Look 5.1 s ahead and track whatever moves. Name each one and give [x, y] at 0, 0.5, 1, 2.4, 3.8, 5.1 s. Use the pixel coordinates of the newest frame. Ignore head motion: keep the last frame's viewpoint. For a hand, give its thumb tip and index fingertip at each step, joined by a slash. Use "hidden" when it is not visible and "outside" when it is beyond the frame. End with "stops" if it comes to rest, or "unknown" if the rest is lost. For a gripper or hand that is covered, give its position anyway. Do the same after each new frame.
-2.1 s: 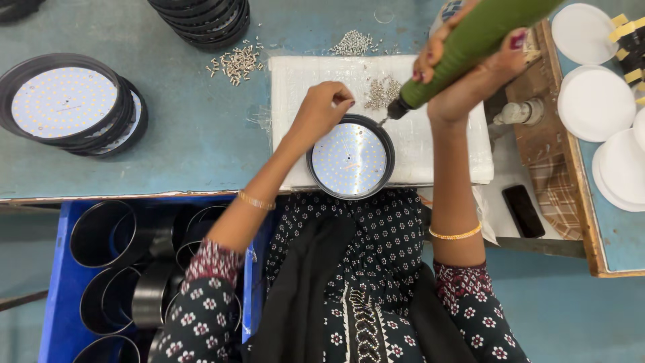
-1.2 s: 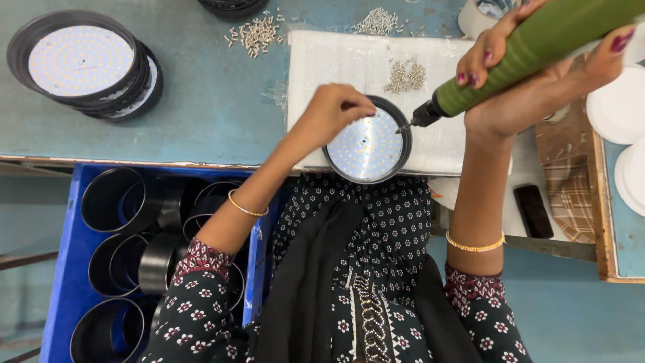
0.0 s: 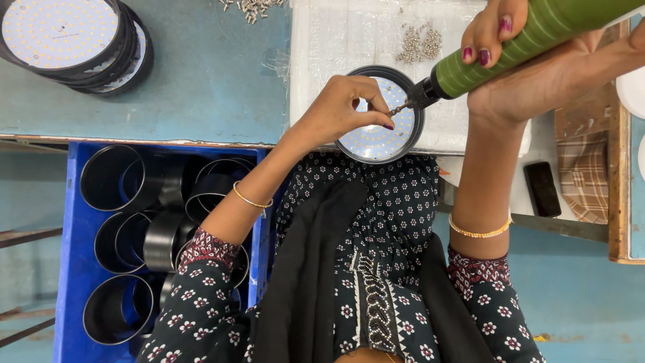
green electric screwdriver: [524, 35] [520, 28] [498, 28] [413, 59] [485, 57] [420, 8]
round black LED light housing: [378, 116] [378, 116] [378, 116] [363, 108] [353, 114] [364, 112]
small silver screw: [392, 113] [390, 107] [370, 106] hidden hidden hidden
left hand: [392, 125]/[385, 121] [388, 116]/[383, 114] [374, 100]/[382, 78] [348, 126]/[356, 82] [387, 5]/[378, 7] [336, 96]/[350, 60]
right hand: outside/[521, 48] outside/[516, 44] [622, 51]/[490, 30] [406, 89]/[372, 74] [578, 74]/[478, 51] outside

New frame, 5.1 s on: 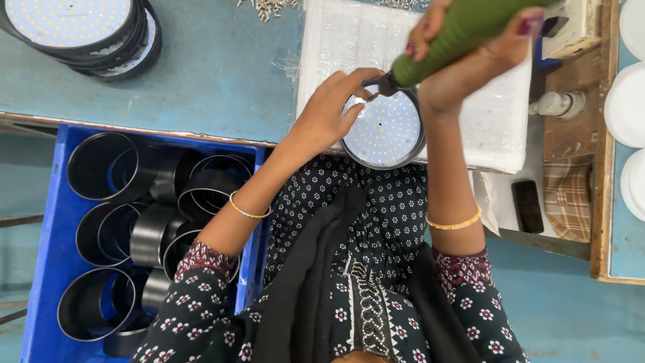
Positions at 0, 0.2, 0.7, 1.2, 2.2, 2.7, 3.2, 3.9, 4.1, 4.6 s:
green electric screwdriver: [459, 30] [429, 29] [420, 42] [413, 48] [399, 44] [457, 30] [501, 15] [513, 13] [519, 17] [569, 33]
small silver screw: [369, 100] [363, 103] [365, 111] [364, 114] hidden hidden hidden hidden hidden hidden
left hand: [360, 107]/[379, 74] [345, 116]/[369, 66] [349, 124]/[363, 71] [347, 101]/[335, 101] [352, 97]/[339, 108] [357, 92]/[342, 100] [363, 87]/[364, 76] stops
right hand: [540, 26]/[451, 11] [488, 11]/[422, 13] [468, 30]/[402, 22] [453, 36]/[396, 26] [416, 48]/[373, 40] [515, 20]/[439, 7] [556, 8]/outside [456, 12]/[473, 8] [458, 17]/[475, 17] [513, 23]/[526, 23]

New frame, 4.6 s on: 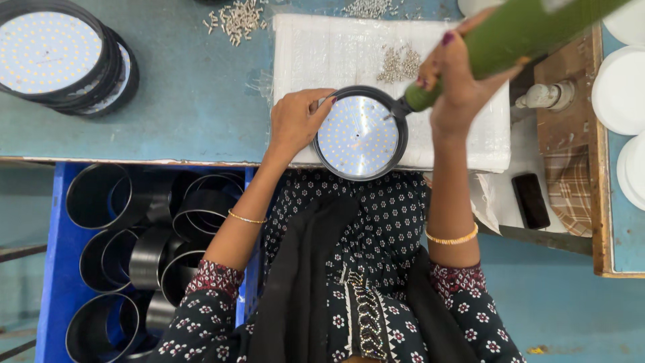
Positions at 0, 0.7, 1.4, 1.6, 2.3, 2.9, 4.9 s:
green electric screwdriver: [499, 42] [508, 105] [500, 137] [483, 110] [434, 119] [423, 140] outside
round black LED light housing: [360, 133] [362, 134] [364, 134] [366, 132] [371, 129] [373, 130] outside
left hand: [333, 100]/[334, 92] [334, 101]/[337, 91] [339, 101]/[342, 93] [340, 99]/[342, 91] [343, 97]/[350, 84] [345, 97]/[352, 85] outside
right hand: [448, 37]/[462, 35] [450, 97]/[472, 97] [447, 124]/[502, 120] [446, 100]/[462, 100] [405, 112]/[426, 98] [390, 130]/[422, 119] [446, 113]/[455, 105]

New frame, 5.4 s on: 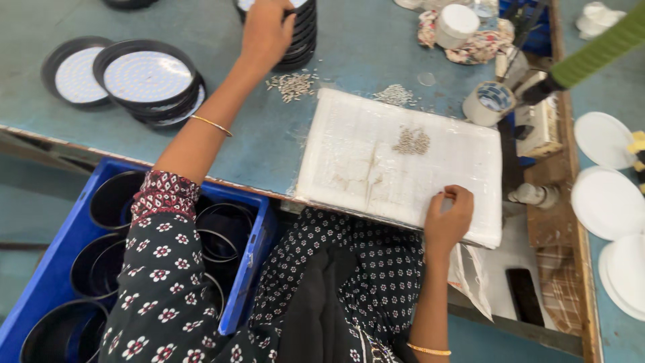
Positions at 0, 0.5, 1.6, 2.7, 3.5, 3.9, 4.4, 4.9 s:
round black LED light housing: hidden hidden [364, 198] [367, 199] [372, 191] [386, 198] [385, 193] [374, 186]
right hand: [442, 194]/[448, 190] [438, 197]/[444, 193] [407, 200]/[409, 194] [408, 207]/[412, 203] [482, 268]/[474, 266] [415, 248]/[412, 246] [426, 263]/[417, 251] [446, 197]/[440, 198]

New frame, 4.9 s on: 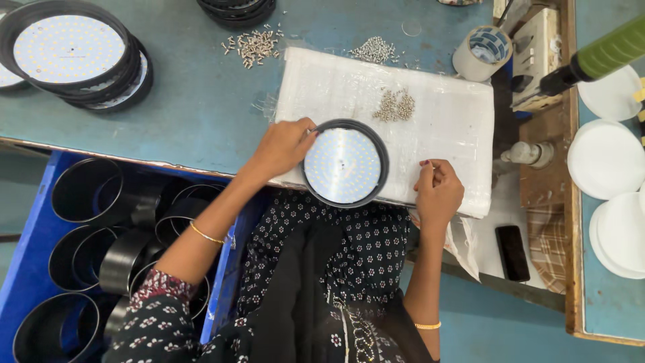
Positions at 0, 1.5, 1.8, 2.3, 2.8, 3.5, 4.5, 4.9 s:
round black LED light housing: [344, 163] [328, 70] stops
left hand: [313, 131]/[311, 129] [205, 37]/[200, 25] [329, 191]/[325, 180] [335, 207]/[326, 194] [356, 202]/[362, 147] [344, 206]/[374, 152] [335, 199]/[381, 163] [329, 192]/[384, 170]
right hand: [428, 165]/[422, 166] [424, 166]/[423, 169] [427, 165]/[419, 173] [407, 178]/[410, 168] [406, 177]/[407, 171] [404, 176]/[403, 174] stops

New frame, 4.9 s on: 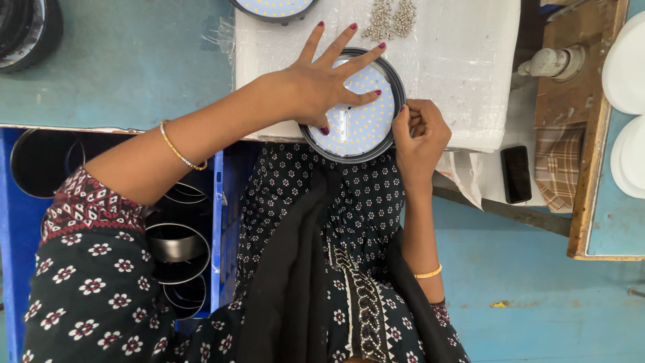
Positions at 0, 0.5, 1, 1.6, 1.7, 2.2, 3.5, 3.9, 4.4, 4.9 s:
left hand: [317, 134]/[378, 102] [314, 131]/[378, 109] [354, 137]/[363, 71] [342, 151]/[364, 77] [340, 152]/[365, 78] [330, 147]/[373, 83] [316, 140]/[380, 100] [312, 135]/[379, 106] stops

